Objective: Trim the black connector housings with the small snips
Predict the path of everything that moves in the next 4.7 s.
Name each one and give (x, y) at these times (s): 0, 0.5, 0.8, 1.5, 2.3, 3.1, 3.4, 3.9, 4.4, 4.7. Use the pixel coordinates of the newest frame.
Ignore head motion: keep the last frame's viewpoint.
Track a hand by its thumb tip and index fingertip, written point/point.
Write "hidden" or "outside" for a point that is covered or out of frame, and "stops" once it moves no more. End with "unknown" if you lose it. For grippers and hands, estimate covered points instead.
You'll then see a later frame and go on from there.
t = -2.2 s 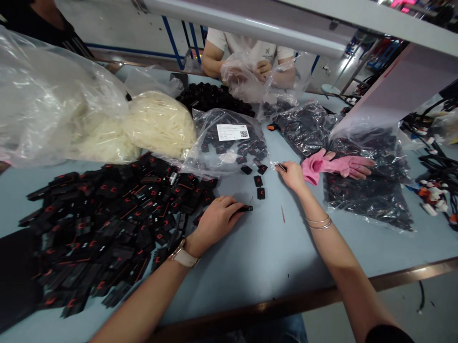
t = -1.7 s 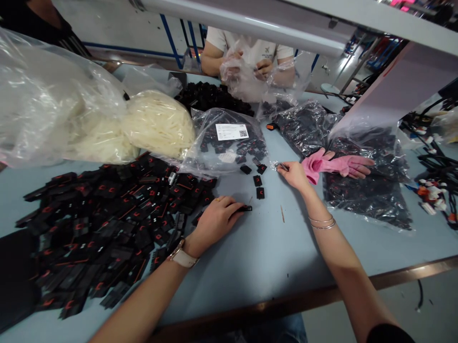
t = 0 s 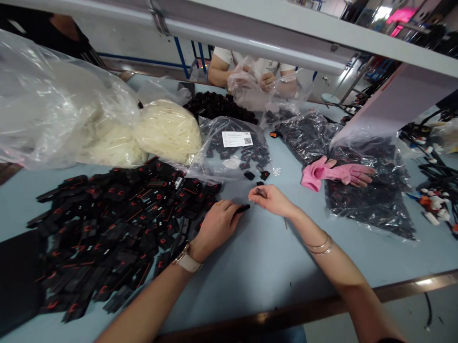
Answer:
small metal snips: (260, 193) (253, 203) (252, 207) (249, 211) (254, 202) (246, 216) (269, 195) (262, 202) (261, 205) (259, 204)
right hand: (251, 196)/(250, 199) (244, 206)/(242, 208) (247, 207)/(241, 207) (253, 210)/(242, 211) (245, 207)/(242, 197) (245, 212)/(238, 210) (256, 191)/(246, 194) (260, 191)/(254, 205) (256, 195)/(250, 206) (252, 196)/(248, 206)

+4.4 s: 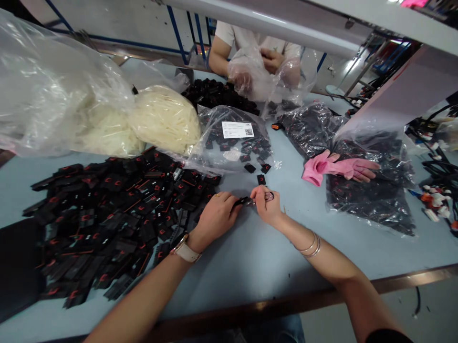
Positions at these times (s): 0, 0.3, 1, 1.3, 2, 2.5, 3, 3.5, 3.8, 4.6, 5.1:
small metal snips: (261, 198) (259, 197) (261, 197) (259, 196) (259, 197) (261, 196) (274, 184) (285, 180) (267, 181) (250, 197) (281, 169)
black connector housing with red mark: (242, 201) (242, 201) (242, 201) (242, 201) (241, 201) (242, 201) (218, 181) hidden hidden hidden hidden
black connector housing with red mark: (264, 191) (264, 191) (264, 191) (264, 191) (264, 191) (264, 191) (264, 191) (264, 191) (264, 192) (246, 208) (247, 205)
left hand: (240, 205)/(239, 206) (240, 205)/(239, 206) (239, 205)/(238, 206) (239, 205)/(239, 205) (239, 205)/(238, 206) (239, 204)/(237, 206) (215, 187)/(213, 182) (190, 175)/(183, 164) (236, 206)/(241, 204) (243, 211)/(248, 204) (240, 209)/(245, 206)
right hand: (257, 189)/(251, 199) (253, 189)/(249, 200) (257, 188)/(251, 199) (255, 188)/(250, 199) (253, 189)/(249, 200) (255, 187)/(251, 199) (278, 173)/(270, 184) (286, 168)/(277, 180) (260, 183)/(265, 188) (248, 205)/(243, 191) (275, 170)/(275, 176)

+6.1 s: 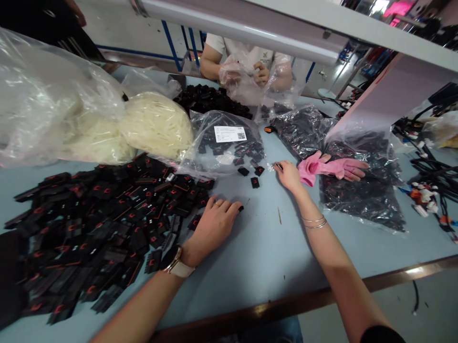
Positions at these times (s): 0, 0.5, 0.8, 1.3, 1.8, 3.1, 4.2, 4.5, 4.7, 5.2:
small metal snips: (278, 167) (282, 169) (279, 168) (278, 168) (247, 196) (239, 207) (240, 209) (263, 187) (260, 194) (254, 201)
black connector housing with red mark: (240, 208) (240, 208) (240, 208) (237, 204) (231, 203) (229, 203) (229, 203) (233, 201) stops
left hand: (236, 211)/(240, 207) (235, 210)/(241, 207) (235, 210)/(240, 207) (235, 209)/(239, 205) (231, 205)/(232, 202) (226, 206)/(230, 206) (229, 205)/(228, 205) stops
right hand: (276, 166)/(276, 168) (278, 168)/(279, 172) (276, 168)/(276, 170) (270, 170)/(269, 172) (236, 199)/(236, 201) (243, 204)/(240, 205) (237, 206)/(235, 204) (253, 185)/(245, 191) (260, 185)/(248, 195) (250, 193)/(243, 201)

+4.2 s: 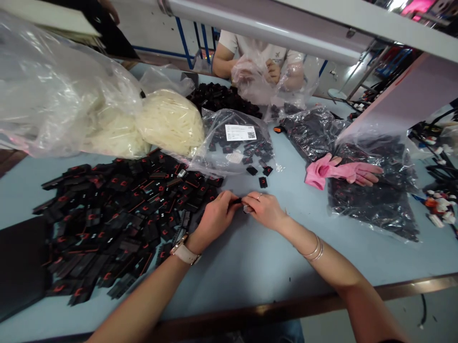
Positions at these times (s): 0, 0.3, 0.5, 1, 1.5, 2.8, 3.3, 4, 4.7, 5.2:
small metal snips: (247, 208) (272, 187) (268, 194) (262, 201) (260, 201) (260, 201) (258, 201) (270, 191) (284, 180) (258, 191)
black connector housing with red mark: (236, 201) (241, 199) (241, 200) (241, 201) (241, 202) (241, 201) (240, 201) (241, 200) (194, 177) hidden
black connector housing with red mark: (263, 182) (263, 182) (263, 182) (263, 182) (263, 182) (263, 182) (263, 182) (263, 182) (263, 182) (251, 192)
left hand: (237, 203)/(236, 203) (239, 204)/(238, 205) (239, 204)/(239, 205) (238, 204)/(237, 206) (238, 205)/(237, 206) (238, 204)/(236, 206) (238, 204)/(237, 207) (238, 204)/(237, 205) (196, 182)/(188, 180) (237, 207)/(243, 200)
right hand: (244, 204)/(242, 202) (262, 184)/(253, 190) (269, 185)/(256, 194) (258, 192)/(251, 200) (256, 194)/(249, 202) (257, 194)/(250, 202) (254, 193)/(248, 202) (275, 178)/(264, 192) (280, 170)/(273, 183) (253, 197)/(250, 192)

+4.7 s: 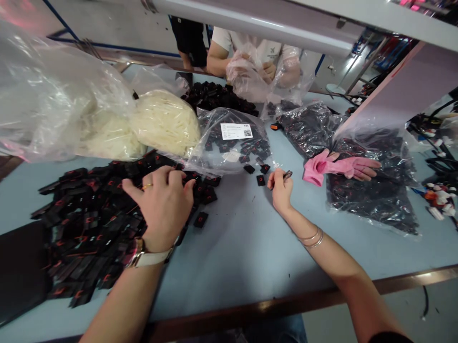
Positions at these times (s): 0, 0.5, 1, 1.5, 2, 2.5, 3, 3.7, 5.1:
small metal snips: (282, 177) (256, 190) (274, 171) (284, 166) (281, 167) (278, 168) (278, 174) (252, 199) (251, 200)
black connector housing with red mark: (260, 180) (249, 191) (242, 204) (243, 204) (242, 204) (243, 205) (242, 203) stops
left hand: (193, 182)/(185, 181) (235, 206)/(241, 199) (238, 208)/(237, 208) stops
right hand: (277, 168)/(270, 181) (252, 196)/(249, 190) (265, 173)/(265, 171) (282, 167)/(281, 165) (279, 168)/(279, 169) (278, 170)/(278, 170) (272, 174)/(269, 174) (245, 201)/(242, 202) (249, 202)/(241, 200)

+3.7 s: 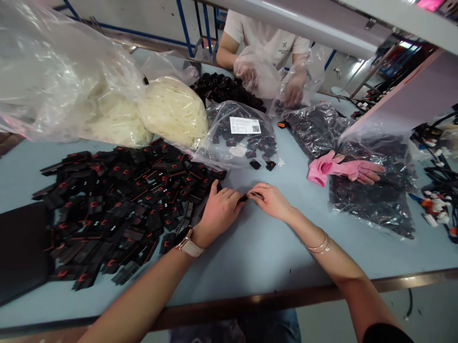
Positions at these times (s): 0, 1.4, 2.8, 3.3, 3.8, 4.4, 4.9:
small metal snips: (256, 195) (255, 196) (257, 189) (271, 191) (267, 193) (264, 195) (261, 192)
right hand: (250, 197)/(246, 198) (253, 198)/(245, 195) (247, 199)/(244, 188) (267, 173)/(261, 184) (263, 182)/(257, 195) (258, 187)/(252, 196) (253, 186)/(251, 197)

